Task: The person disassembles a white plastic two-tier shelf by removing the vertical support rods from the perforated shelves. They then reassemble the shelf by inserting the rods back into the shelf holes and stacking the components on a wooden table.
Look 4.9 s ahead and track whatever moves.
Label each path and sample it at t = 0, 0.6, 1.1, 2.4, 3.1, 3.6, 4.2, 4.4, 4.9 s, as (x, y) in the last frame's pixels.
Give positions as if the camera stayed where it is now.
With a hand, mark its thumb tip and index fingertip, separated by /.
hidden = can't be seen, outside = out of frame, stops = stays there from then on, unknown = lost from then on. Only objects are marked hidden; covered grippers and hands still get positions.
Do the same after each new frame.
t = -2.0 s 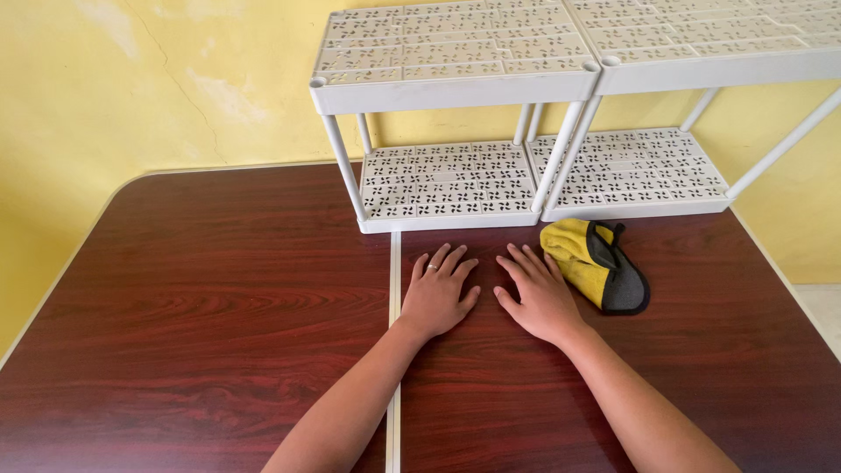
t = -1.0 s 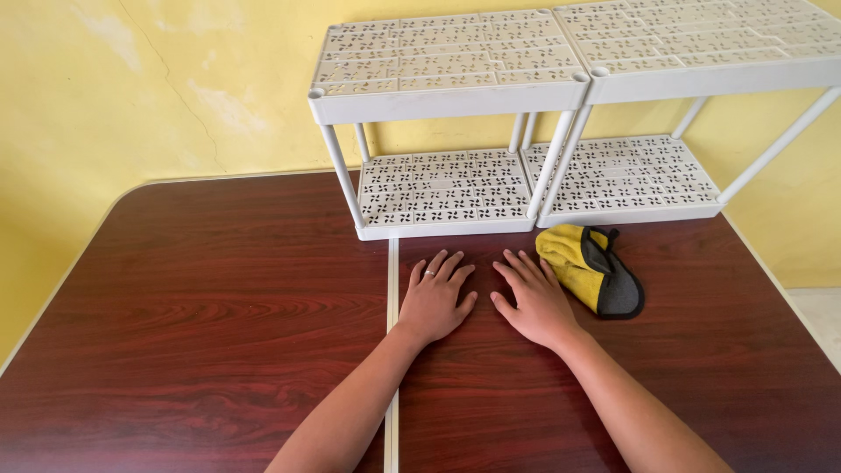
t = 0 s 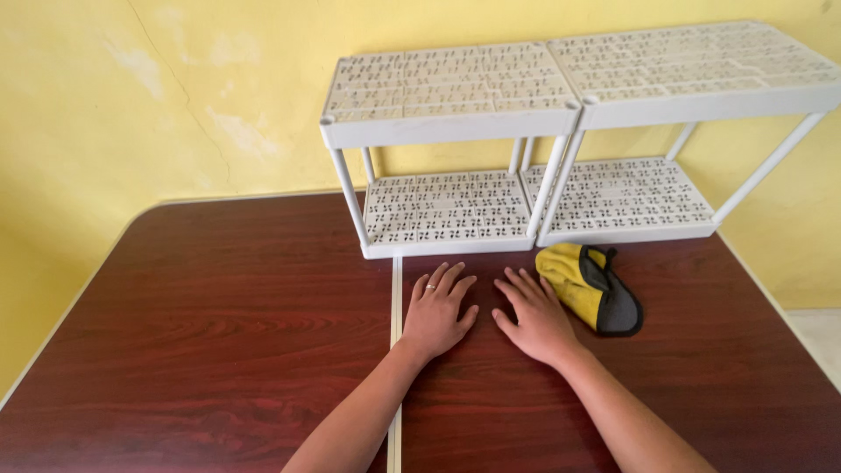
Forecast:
white perforated shelf tray: (449, 87) (442, 97) (379, 203) (358, 247) (343, 238) (345, 239) (347, 241) (349, 242) (345, 236)
white perforated shelf tray: (447, 210) (447, 210) (510, 239) (527, 234) (509, 234) (511, 232) (518, 255) (518, 253) (512, 247)
white plastic rod: (350, 197) (350, 197) hidden (421, 211) (387, 214) (389, 214) (398, 226) (397, 229) (389, 230)
white plastic rod: (547, 187) (547, 187) (486, 297) (447, 350) (376, 360) (388, 359) (363, 379) (365, 379) (385, 379)
white plastic rod: (367, 164) hidden hidden (422, 141) (393, 141) (397, 142) (412, 153) stops
white plastic rod: (515, 155) (515, 155) hidden (467, 288) (448, 294) (453, 295) (446, 323) (449, 322) (442, 316)
left hand: (474, 308)/(470, 276) (467, 176)/(443, 121) (356, 284)/(325, 244) (332, 276)/(326, 254) (360, 327)/(331, 282) (361, 331)/(343, 285) (353, 328)/(329, 296) (352, 329)/(327, 297) (345, 324)/(321, 292)
right hand: (495, 312)/(501, 281) (505, 295)/(514, 265) (529, 278)/(559, 247) (601, 287)/(602, 287) (348, 320)/(356, 301) (348, 320)/(364, 304) (335, 324)/(368, 324) (339, 327)/(378, 324) (338, 324)/(370, 319)

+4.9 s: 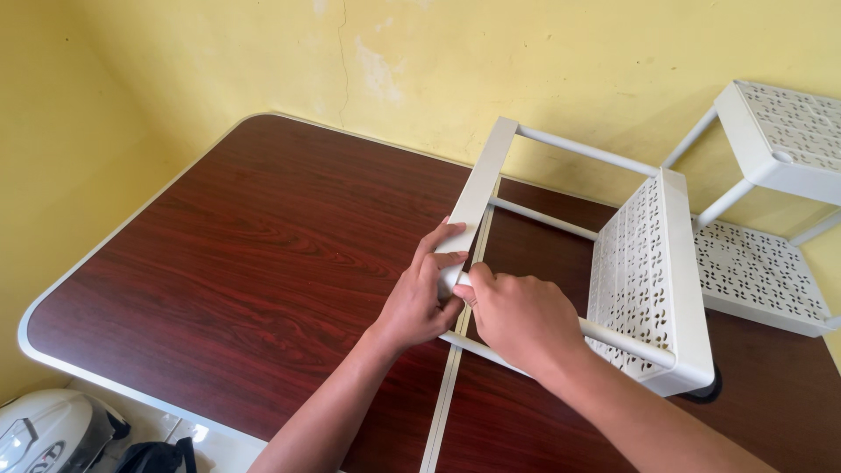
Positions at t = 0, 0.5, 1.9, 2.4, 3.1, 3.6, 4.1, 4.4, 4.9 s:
white perforated shelf tray: (477, 208) (481, 209) (478, 207) (470, 208) (469, 211) (475, 205) (478, 209) (480, 195) (485, 189)
white perforated shelf tray: (644, 279) (646, 286) (649, 289) (645, 295) (644, 300) (696, 293) stops
white plastic rod: (544, 219) (550, 224) (549, 225) (542, 225) (550, 222) (551, 240) (551, 240) (556, 234) (564, 233)
white plastic rod: (493, 356) (506, 367) (501, 367) (495, 367) (503, 361) (539, 345) (543, 346) (529, 345) (527, 342)
white plastic rod: (587, 151) (596, 158) (598, 158) (592, 159) (597, 155) (601, 157) (599, 154) (607, 151) (614, 149)
white plastic rod: (565, 319) (562, 323) (561, 325) (546, 321) (552, 317) (632, 221) (636, 214) (616, 235) (617, 238)
left hand: (462, 291)/(458, 253) (462, 287)/(454, 251) (452, 285)/(446, 246) (451, 286)/(442, 244) (438, 323)/(436, 269) (454, 304)/(435, 236) (464, 303)/(460, 247) (455, 299)/(455, 241) (454, 286)/(450, 232)
right hand: (463, 288)/(489, 296) (460, 285)/(485, 296) (458, 287)/(489, 295) (449, 292)/(478, 318) (474, 373)/(478, 344) (497, 339)/(494, 313) (463, 328)/(481, 315) (455, 316)/(479, 324) (464, 321)/(481, 332)

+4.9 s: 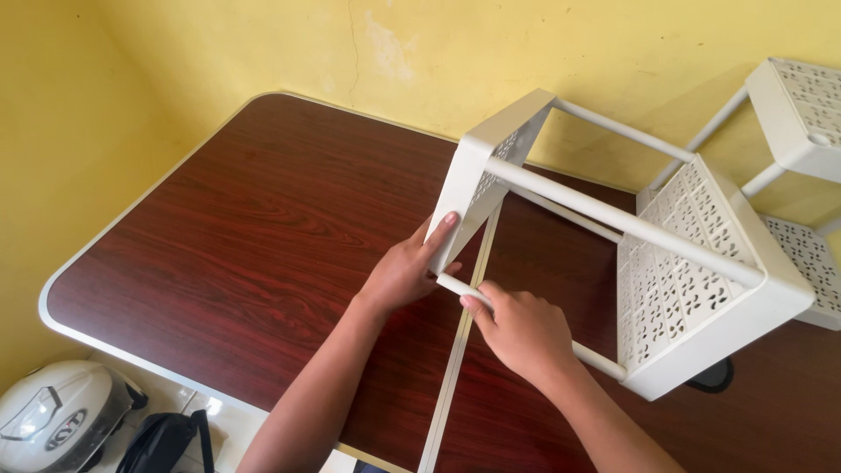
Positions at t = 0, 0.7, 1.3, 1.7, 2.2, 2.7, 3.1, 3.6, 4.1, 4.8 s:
white perforated shelf tray: (489, 171) (451, 187) (477, 154) (470, 145) (471, 151) (473, 160) (469, 184) (471, 195) stops
white perforated shelf tray: (696, 273) (728, 263) (701, 209) (695, 213) (685, 213) (668, 221) (654, 242) (652, 265) (648, 262) (640, 269)
white plastic rod: (568, 215) (510, 270) (510, 303) (521, 310) (541, 314) (545, 304) (555, 297) (564, 302) (558, 301) (556, 305)
white plastic rod: (528, 325) (608, 333) (649, 160) (645, 119) (641, 43) (622, 66) (592, 114) (593, 129) (591, 132) (589, 136)
white plastic rod: (622, 130) (555, 172) (534, 226) (534, 232) (528, 271) (519, 304) (511, 332) (482, 332) (489, 337) (488, 341)
white plastic rod: (622, 221) (677, 109) (624, 61) (627, 54) (591, 86) (570, 129) (552, 183) (551, 199) (547, 200) (543, 203)
left hand: (456, 269)/(453, 213) (458, 266)/(443, 222) (469, 290)/(448, 207) (454, 277)/(430, 216) (463, 284)/(433, 207) (458, 284)/(451, 224) (449, 287)/(442, 218) (454, 285)/(447, 216) (451, 284)/(445, 215) (447, 282)/(443, 212)
right hand: (466, 303)/(483, 314) (517, 327)/(521, 288) (522, 295)/(533, 284) (488, 309)/(502, 300) (490, 311)/(515, 305) (501, 301)/(529, 306) (503, 293)/(532, 298) (465, 274)/(491, 275) (462, 270)/(488, 285) (455, 275)/(495, 284)

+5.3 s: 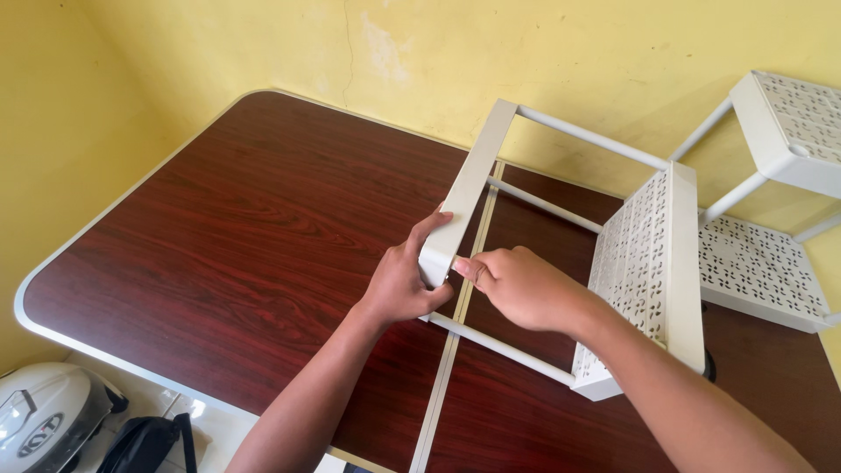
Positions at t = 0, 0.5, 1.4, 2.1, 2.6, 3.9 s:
white perforated shelf tray: (469, 194) (468, 193) (460, 194) (467, 187) (468, 171) (465, 165)
white plastic rod: (552, 302) (554, 305) (552, 307) (552, 287) (551, 249) (561, 226)
white plastic rod: (593, 138) (592, 137) (588, 139) (600, 134) (601, 123) (601, 121)
white plastic rod: (499, 348) (493, 343) (495, 349) (498, 335) (497, 316) (499, 314)
left hand: (443, 283)/(442, 212) (441, 279)/(440, 210) (433, 277)/(428, 206) (436, 301)/(431, 252) (431, 261)/(413, 212) (428, 258)/(414, 209)
right hand: (455, 259)/(487, 298) (455, 273)/(487, 279) (458, 275)/(490, 288) (461, 337)/(469, 310) (433, 288)/(455, 295) (428, 285)/(457, 311)

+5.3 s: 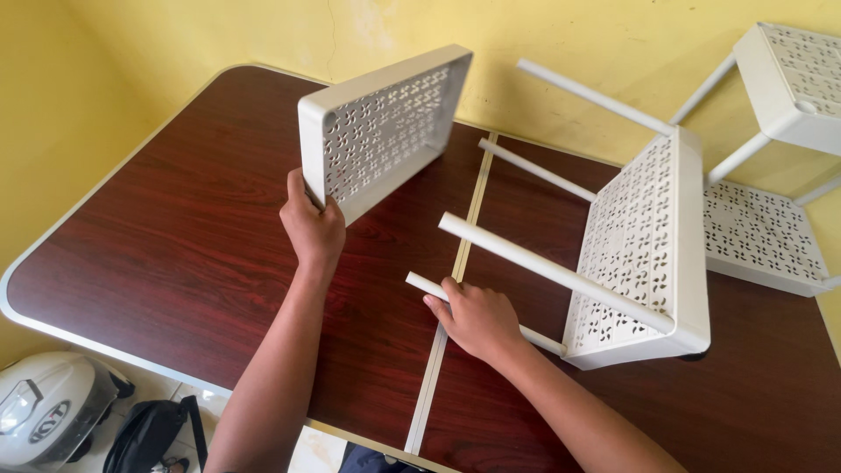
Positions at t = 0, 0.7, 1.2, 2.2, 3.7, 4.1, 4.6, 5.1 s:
white perforated shelf tray: (388, 131) (375, 163) (368, 170) (377, 161) (384, 163) stops
white perforated shelf tray: (635, 250) (620, 241) (622, 232) (550, 245) (533, 253) stops
white plastic rod: (555, 272) (522, 278) (510, 278) (707, 258) (662, 308) (651, 304) (642, 301) (643, 301)
white plastic rod: (595, 97) (560, 99) (561, 100) (633, 101) (654, 121) stops
white plastic rod: (486, 314) (471, 331) (464, 343) (528, 231) (539, 238) (513, 228) (476, 195) (469, 186)
white plastic rod: (536, 171) (519, 174) (517, 177) (522, 82) (539, 88) stops
left hand: (322, 194)/(314, 174) (312, 203)/(340, 175) (297, 224)/(336, 182) (371, 241)/(372, 191) (479, 271)/(497, 274) (480, 261)/(476, 251) (440, 208)/(437, 202) (410, 190)/(393, 160)
right hand: (428, 299)/(448, 291) (431, 330)/(432, 304) (556, 310)/(572, 275) (642, 283)/(634, 280) (606, 314)/(579, 318) (600, 311)/(576, 318) (593, 310)/(571, 318) (591, 309)/(569, 318)

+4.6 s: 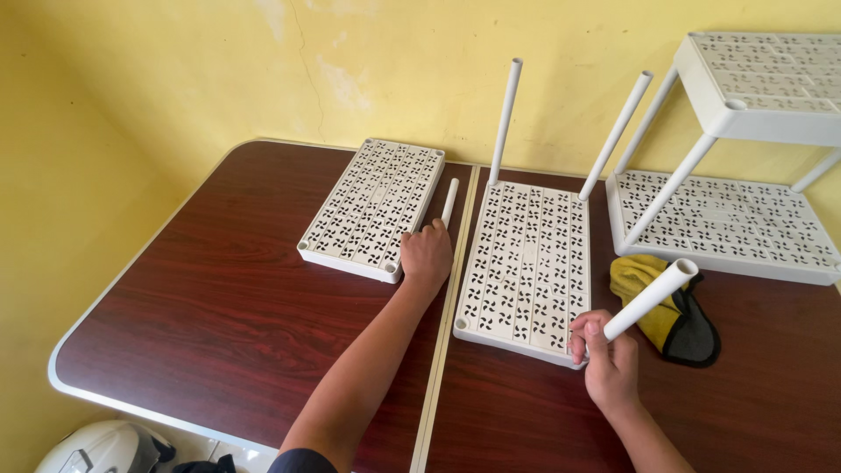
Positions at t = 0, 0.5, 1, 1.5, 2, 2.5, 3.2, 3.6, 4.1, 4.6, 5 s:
white plastic rod: (639, 306) (640, 306) (644, 304) (645, 306) (644, 306) (660, 307) (653, 317) (648, 313) (652, 306) (640, 307) (558, 166)
left hand: (438, 241)/(435, 235) (406, 228)/(389, 203) (412, 234)/(394, 211) (423, 238)/(404, 195) (469, 245)/(447, 206) (572, 351)/(580, 307) (558, 366)/(574, 352) (565, 370)/(571, 353) (610, 354)/(601, 318) (611, 358)/(600, 340) (535, 258)/(525, 237)
right hand: (591, 321)/(573, 332) (589, 320)/(572, 332) (591, 318)/(573, 331) (591, 320)/(574, 332) (592, 321)/(575, 333) (642, 332)/(612, 334) (609, 328)/(629, 321) (613, 334)/(614, 323) (639, 356)/(615, 315) (613, 352)/(598, 303) (621, 359)/(591, 323)

